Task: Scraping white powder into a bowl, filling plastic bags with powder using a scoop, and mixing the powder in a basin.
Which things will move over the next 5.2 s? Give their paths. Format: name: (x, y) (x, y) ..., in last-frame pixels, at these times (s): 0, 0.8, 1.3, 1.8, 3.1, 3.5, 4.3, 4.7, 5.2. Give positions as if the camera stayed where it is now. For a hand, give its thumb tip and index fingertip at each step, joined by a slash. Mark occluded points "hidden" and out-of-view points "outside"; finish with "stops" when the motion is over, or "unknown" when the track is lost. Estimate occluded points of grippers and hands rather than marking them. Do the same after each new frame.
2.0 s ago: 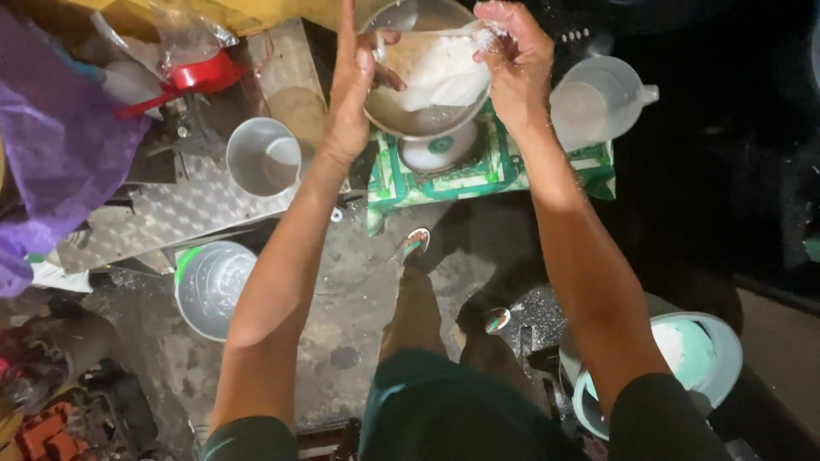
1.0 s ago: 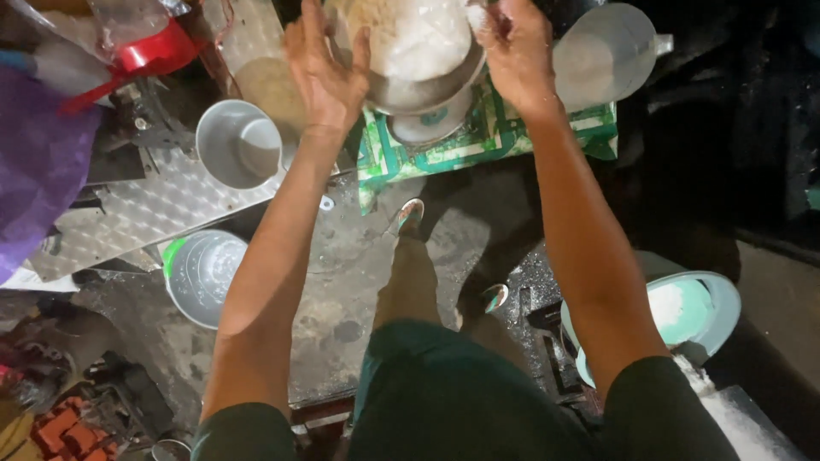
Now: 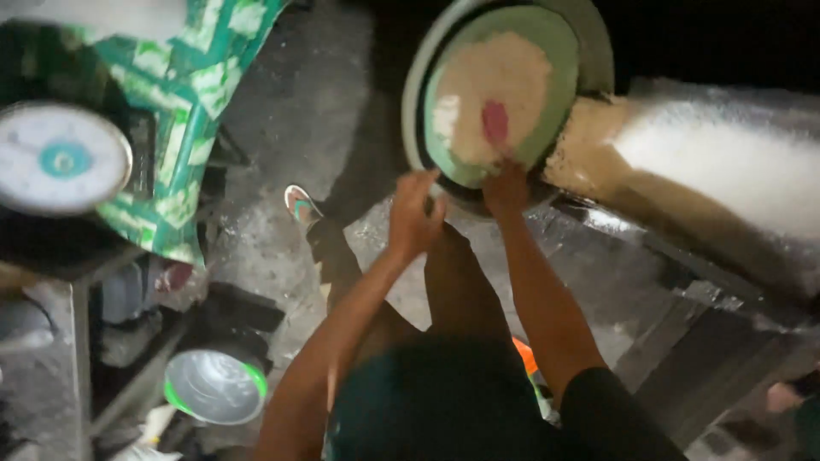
pink plastic scoop: (496, 131) (494, 129) (472, 122) (467, 146) (389, 129) outside outside outside outside
mint green bowl of white powder: (500, 96) (503, 97) (509, 102) (509, 102) (459, 148) stops
left hand: (443, 198)/(440, 178) (433, 127)/(418, 131) (443, 136)/(434, 131) (449, 144)/(441, 132) outside outside outside outside outside
right hand: (485, 179)/(495, 172) (482, 166)/(486, 176) (480, 166)/(485, 146) (475, 176)/(472, 160) (389, 168)/(392, 164) outside outside outside outside

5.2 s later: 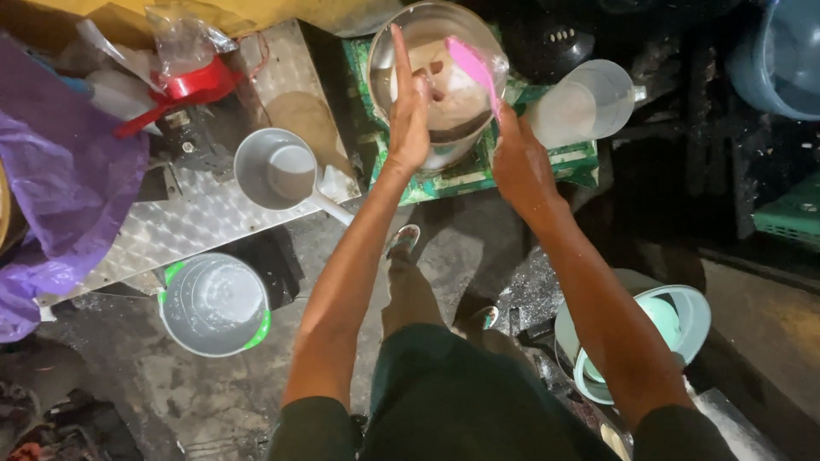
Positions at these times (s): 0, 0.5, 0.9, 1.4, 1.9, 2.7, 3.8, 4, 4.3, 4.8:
clear plastic bag filled with white powder: (448, 87) (440, 102) (440, 102) (440, 102) (440, 102) (440, 102) (435, 84) stops
pink plastic scoop: (479, 72) (608, 200) (648, 334) (580, 311) (581, 325) (636, 346) (447, 112) (443, 99) (459, 67) (500, 103)
mint green bowl of white powder: (647, 330) (647, 330) (647, 330) (626, 331) (628, 334) (608, 352) stops
left hand: (421, 80)/(393, 34) (413, 182)/(387, 155) (555, 354)/(546, 333) (583, 338)/(562, 310) (565, 315)/(561, 309) (577, 344)/(574, 333) (382, 88)/(344, 58) (400, 106)/(365, 69) (431, 120)/(382, 88) (418, 88)/(372, 54)
right hand: (504, 143)/(502, 104) (595, 262)/(602, 236) (636, 356)/(631, 355) (575, 343)/(579, 329) (568, 349)/(571, 341) (639, 379)/(638, 367) (477, 138)/(471, 134) (471, 133)/(462, 126) (482, 132)/(474, 96) (517, 174)/(517, 144)

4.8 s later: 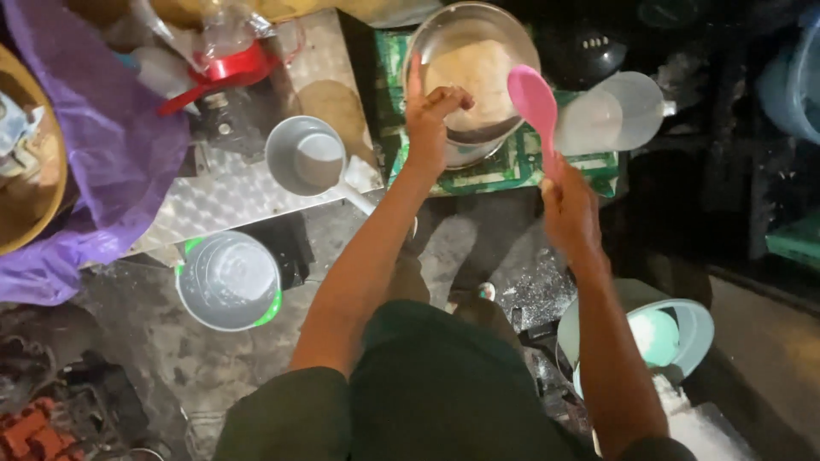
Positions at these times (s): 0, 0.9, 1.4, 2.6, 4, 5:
clear plastic bag filled with white powder: (471, 83) (464, 94) (383, 252) (216, 204) (216, 204) hidden
pink plastic scoop: (539, 111) (564, 201) (535, 188) (168, 22) (511, 225) (703, 362)
empty clear plastic bag: hidden hidden hidden (216, 12) (443, 303) (636, 333)
left hand: (462, 91)/(417, 53) (509, 46)/(491, 28) (338, 220)/(261, 187) (213, 228)/(197, 222) (458, 301)/(491, 249) (634, 297)/(635, 299)
right hand: (549, 182)/(552, 153) (586, 248)/(579, 226) (563, 230)/(552, 218) (198, 61)/(196, 47) (474, 297)/(476, 280) (646, 346)/(650, 354)

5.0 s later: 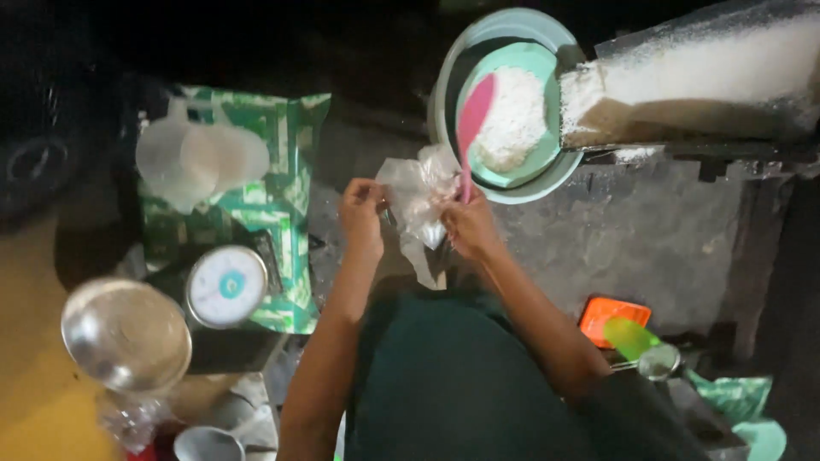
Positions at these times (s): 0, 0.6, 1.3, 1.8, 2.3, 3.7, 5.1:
pink plastic scoop: (471, 124) (527, 134) (578, 185) (721, 150) (636, 133) (573, 116) (645, 144)
empty clear plastic bag: (418, 199) (501, 142) (541, 113) (514, 49) (516, 34) (512, 24) (509, 27)
left hand: (380, 184)/(379, 188) (514, 75)/(508, 73) (576, 53)/(575, 57) (568, 30)/(568, 35) (569, 5)/(570, 20) (564, 20)/(563, 24) (562, 18)/(563, 24)
right hand: (428, 200)/(445, 190) (528, 168)/(532, 172) (560, 221)/(558, 214) (707, 156)/(691, 164) (606, 170)/(594, 166) (559, 154)/(570, 136) (608, 190)/(602, 186)

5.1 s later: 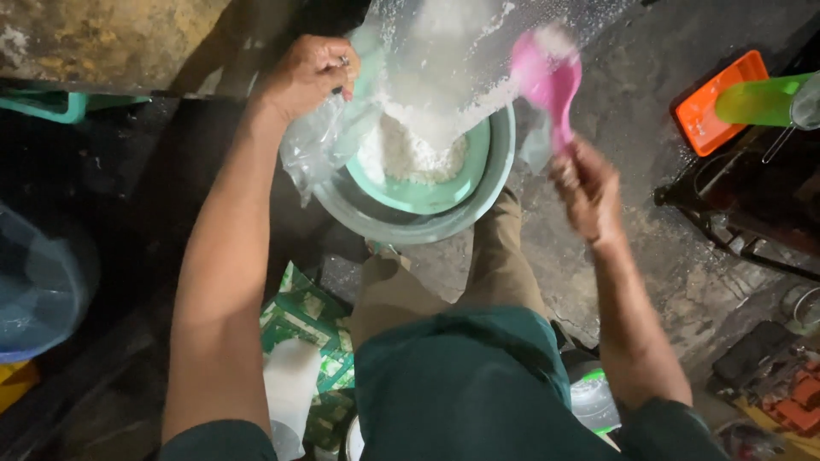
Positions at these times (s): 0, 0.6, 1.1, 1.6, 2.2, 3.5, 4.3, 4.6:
pink plastic scoop: (551, 82) (615, 24) (431, 158) (483, 155) (502, 102) (307, 344) (364, 448) (367, 422)
empty clear plastic bag: (323, 143) (320, 144) (321, 145) (298, 169) (408, 148) (454, 388) outside outside
translucent powder-dusted plastic sheet: (468, 58) (468, 58) (468, 58) (468, 58) (600, 32) outside stops
left hand: (349, 76)/(355, 82) (354, 76)/(358, 82) (349, 75)/(352, 85) (329, 95)/(330, 100) outside (468, 364)/(396, 331) outside outside
right hand: (561, 169)/(553, 160) (603, 71)/(586, 78) (471, 199)/(457, 184) (516, 198)/(507, 174) (536, 172)/(531, 172) (420, 336)/(400, 336) (390, 433)/(381, 430) (401, 402)/(395, 408)

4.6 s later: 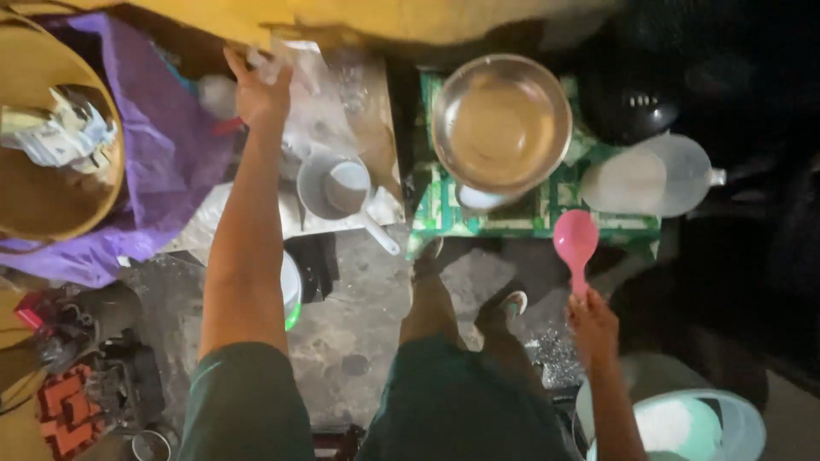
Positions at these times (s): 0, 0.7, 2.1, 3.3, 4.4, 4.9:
pink plastic scoop: (577, 248) (462, 68) outside outside outside outside
empty clear plastic bag: (311, 109) hidden (614, 388) hidden hidden hidden
empty clear plastic bag: (357, 99) (407, 130) outside outside (630, 439) (701, 406)
left hand: (287, 64)/(224, 45) (426, 105)/(419, 78) outside outside (684, 456)/(683, 451) (716, 453)/(714, 451)
right hand: (573, 302)/(572, 290) (450, 179)/(475, 136) outside outside outside outside

